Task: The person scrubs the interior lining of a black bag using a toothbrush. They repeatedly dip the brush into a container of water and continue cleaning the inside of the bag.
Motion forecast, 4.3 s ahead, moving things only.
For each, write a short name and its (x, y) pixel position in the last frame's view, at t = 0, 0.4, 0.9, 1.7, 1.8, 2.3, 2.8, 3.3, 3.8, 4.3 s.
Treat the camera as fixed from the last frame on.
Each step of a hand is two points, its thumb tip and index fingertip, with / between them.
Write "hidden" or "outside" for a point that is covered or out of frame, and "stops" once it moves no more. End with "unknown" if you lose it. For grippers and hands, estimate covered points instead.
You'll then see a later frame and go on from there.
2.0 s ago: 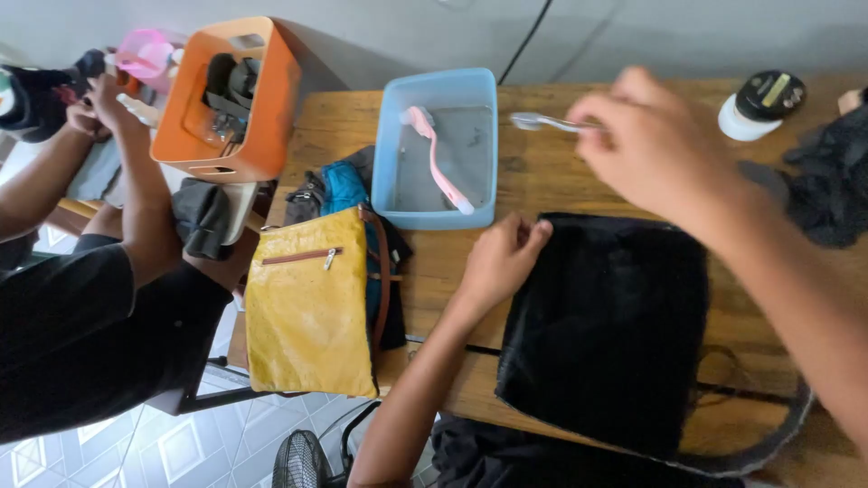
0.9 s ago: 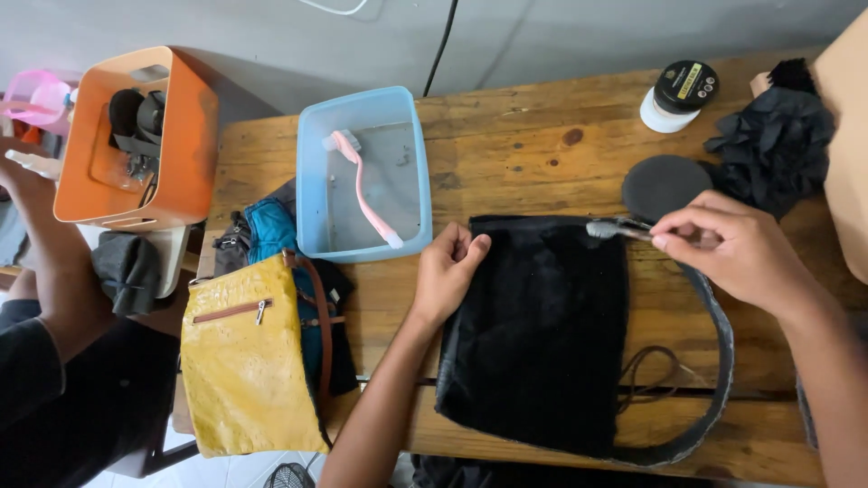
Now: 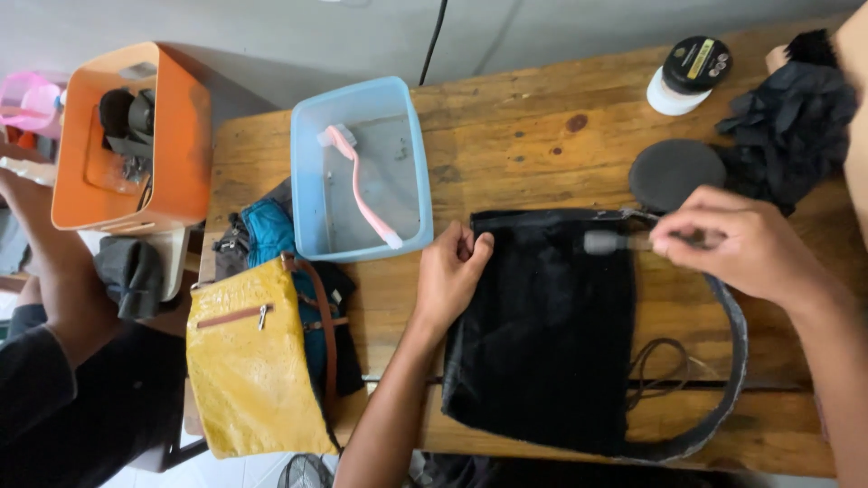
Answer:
clear gray toothbrush: (635, 241) (650, 242) (645, 251) (610, 227) (617, 225) (650, 228) (625, 169) (524, 161) (426, 153) (637, 220)
black shoulder bag: (542, 329) (542, 330) (543, 328) (545, 328) (546, 328) (552, 325) (548, 332) (545, 352) (547, 343) (551, 327)
left hand: (486, 236)/(463, 258) (484, 236)/(461, 259) (486, 234)/(464, 257) (486, 234)/(465, 256) (485, 234)/(465, 255) (487, 227)/(466, 258) (472, 220)/(456, 257) (476, 227)/(467, 245) stops
right hand: (663, 251)/(655, 242) (678, 251)/(673, 247) (669, 258)/(663, 252) (629, 232)/(629, 227) (635, 231)/(634, 225) (674, 239)/(671, 235) (651, 203)/(647, 175) (372, 149)/(374, 152) (441, 176)/(439, 157) (675, 228)/(653, 223)

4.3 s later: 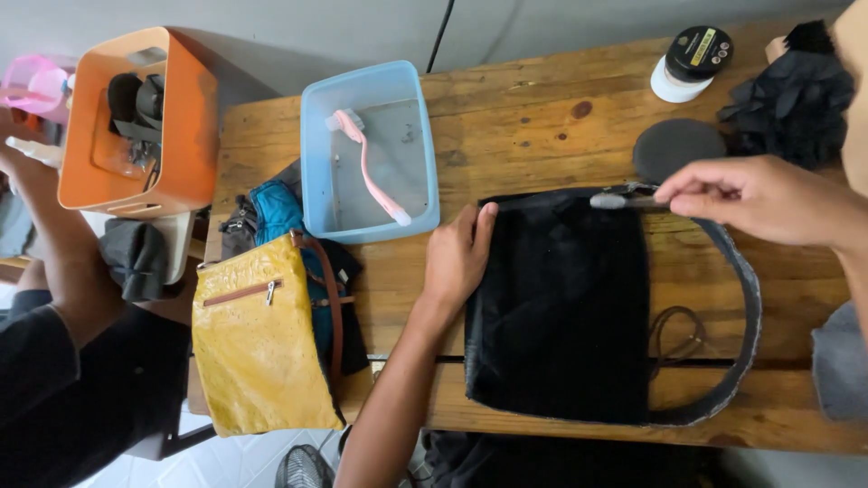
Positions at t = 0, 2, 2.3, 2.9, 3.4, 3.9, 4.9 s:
clear gray toothbrush: (643, 202) (670, 212) (643, 215) (560, 169) (571, 155) (580, 143) (649, 206)
black shoulder bag: (559, 306) (569, 322) (569, 322) (569, 322) (569, 322) (556, 298) (566, 283)
gray cloth: (841, 361) (841, 361) (713, 243) (557, 99) stops
right hand: (681, 208)/(659, 206) (698, 231)/(695, 220) (676, 240)/(680, 234) (598, 199)/(583, 172) (405, 143)/(409, 143) (616, 146)/(609, 146) (679, 215)/(679, 219)

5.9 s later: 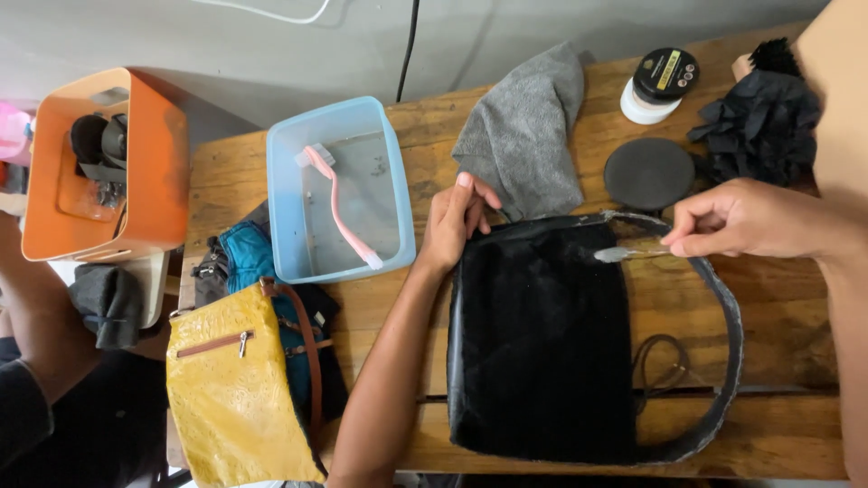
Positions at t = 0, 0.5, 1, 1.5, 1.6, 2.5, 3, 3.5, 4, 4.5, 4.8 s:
clear gray toothbrush: (648, 252) (591, 242) (587, 237) (597, 254) (587, 239) (596, 236) (613, 230) (607, 222) (646, 158) (710, 147) (720, 141)
black shoulder bag: (542, 339) (540, 340) (535, 339) (538, 338) (538, 335) (539, 342) (554, 354) (554, 356) (593, 348) (591, 347) (603, 346)
left hand: (463, 173)/(499, 205) (460, 172)/(498, 206) (458, 171)/(497, 205) (460, 171)/(497, 208) (460, 172)/(498, 207) (462, 173)/(498, 210) (482, 180)/(505, 217) (499, 196)/(483, 228) (466, 277)/(471, 273) (531, 318)/(491, 286) (526, 323)/(503, 309)
right hand: (672, 243)/(683, 256) (617, 250)/(608, 250) (614, 246)/(606, 245) (624, 255)/(614, 255) (615, 259)/(606, 259) (620, 244)/(622, 252) (638, 242)/(633, 244) (603, 242)/(640, 287) (625, 198)/(622, 207) (680, 189)/(645, 182) (686, 187)/(668, 180)

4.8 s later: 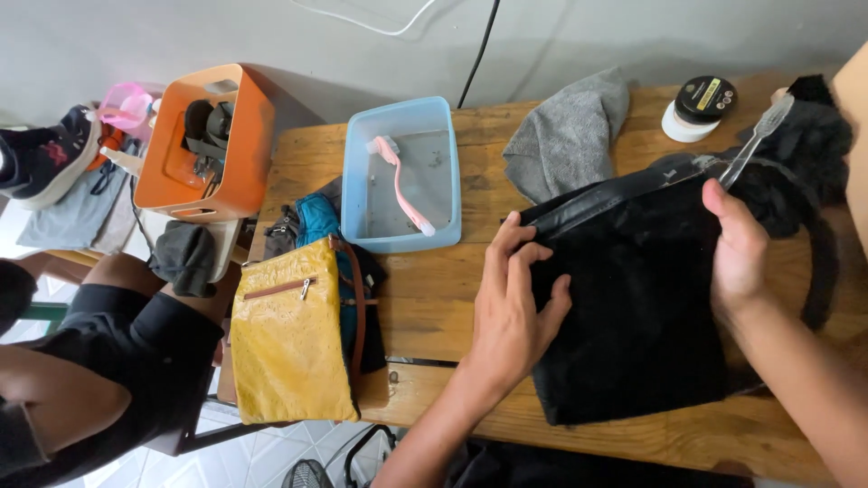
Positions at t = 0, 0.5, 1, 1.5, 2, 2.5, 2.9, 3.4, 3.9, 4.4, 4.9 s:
clear gray toothbrush: (746, 152) (706, 148) (669, 172) (564, 105) (450, 138) (418, 155) (622, 156) (641, 223) (634, 217) (638, 210) (621, 244)
black shoulder bag: (627, 296) (615, 299) (596, 292) (593, 295) (600, 300) (607, 308) (603, 292) (609, 305) stops
left hand: (561, 275)/(544, 257) (557, 216)/(540, 211) (540, 192)/(537, 202) (537, 189)/(531, 204) (537, 187)/(538, 201) (533, 210)/(533, 213) (548, 221)/(544, 203) (545, 248)/(528, 230) (543, 252)/(543, 230) stops
right hand: (713, 191)/(697, 186) (687, 184)/(670, 203) (684, 199)/(675, 210) (561, 143)/(599, 129) (468, 143)/(471, 131) (433, 146)/(438, 151) (652, 176)/(643, 162) (666, 247)/(655, 228) (648, 249)/(637, 231) (652, 239)/(649, 232) (650, 254)/(651, 255)

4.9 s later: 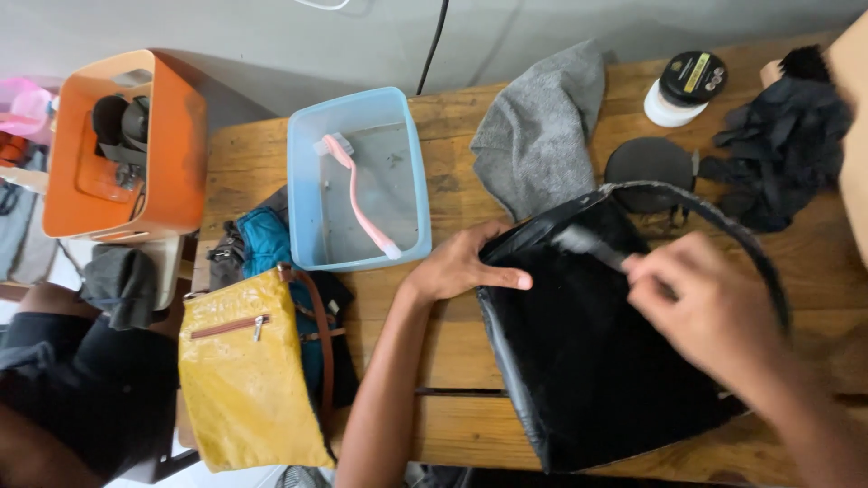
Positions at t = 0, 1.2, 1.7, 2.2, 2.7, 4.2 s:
clear gray toothbrush: (613, 258) (625, 247) (629, 232) (643, 242) (649, 254) hidden
left hand: (528, 280)/(525, 246) (531, 284)/(529, 244) (529, 283)/(527, 244) (530, 285)/(529, 240) (529, 287)/(527, 242) (503, 243)/(514, 220)
right hand: (646, 269)/(647, 270) (654, 257)/(659, 255) (656, 250)/(670, 256) (675, 253)/(694, 258) (676, 258)/(697, 266) (375, 160)/(377, 174)

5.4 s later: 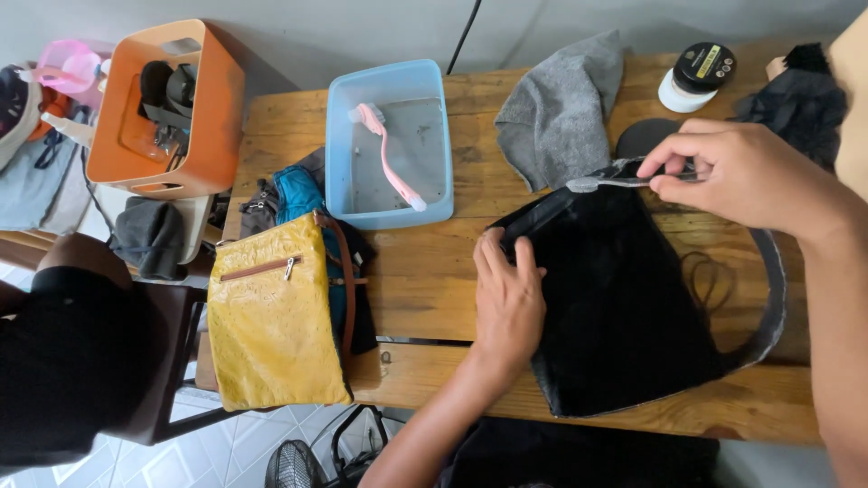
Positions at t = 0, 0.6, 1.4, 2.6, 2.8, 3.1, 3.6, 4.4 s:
clear gray toothbrush: (624, 182) (610, 195) (614, 186) (658, 159) (627, 183) (615, 174) (588, 201) (545, 246)
black shoulder bag: (608, 298) (616, 298) (614, 296) (622, 304) (620, 305) (621, 306) (596, 316) (603, 268)
left hand: (531, 267)/(520, 246) (528, 262)/(528, 254) (524, 268)/(529, 253) (535, 271)/(527, 249) (533, 271)/(526, 246) (540, 274)/(521, 238) (566, 313)/(494, 241) (552, 346)/(499, 248)
right hand: (656, 192)/(647, 183) (624, 199)/(620, 196) (630, 180)/(630, 184) (660, 161)/(659, 164) (646, 174)/(645, 175) (631, 171)/(629, 171) (424, 133)/(426, 143) (559, 286)/(547, 254)

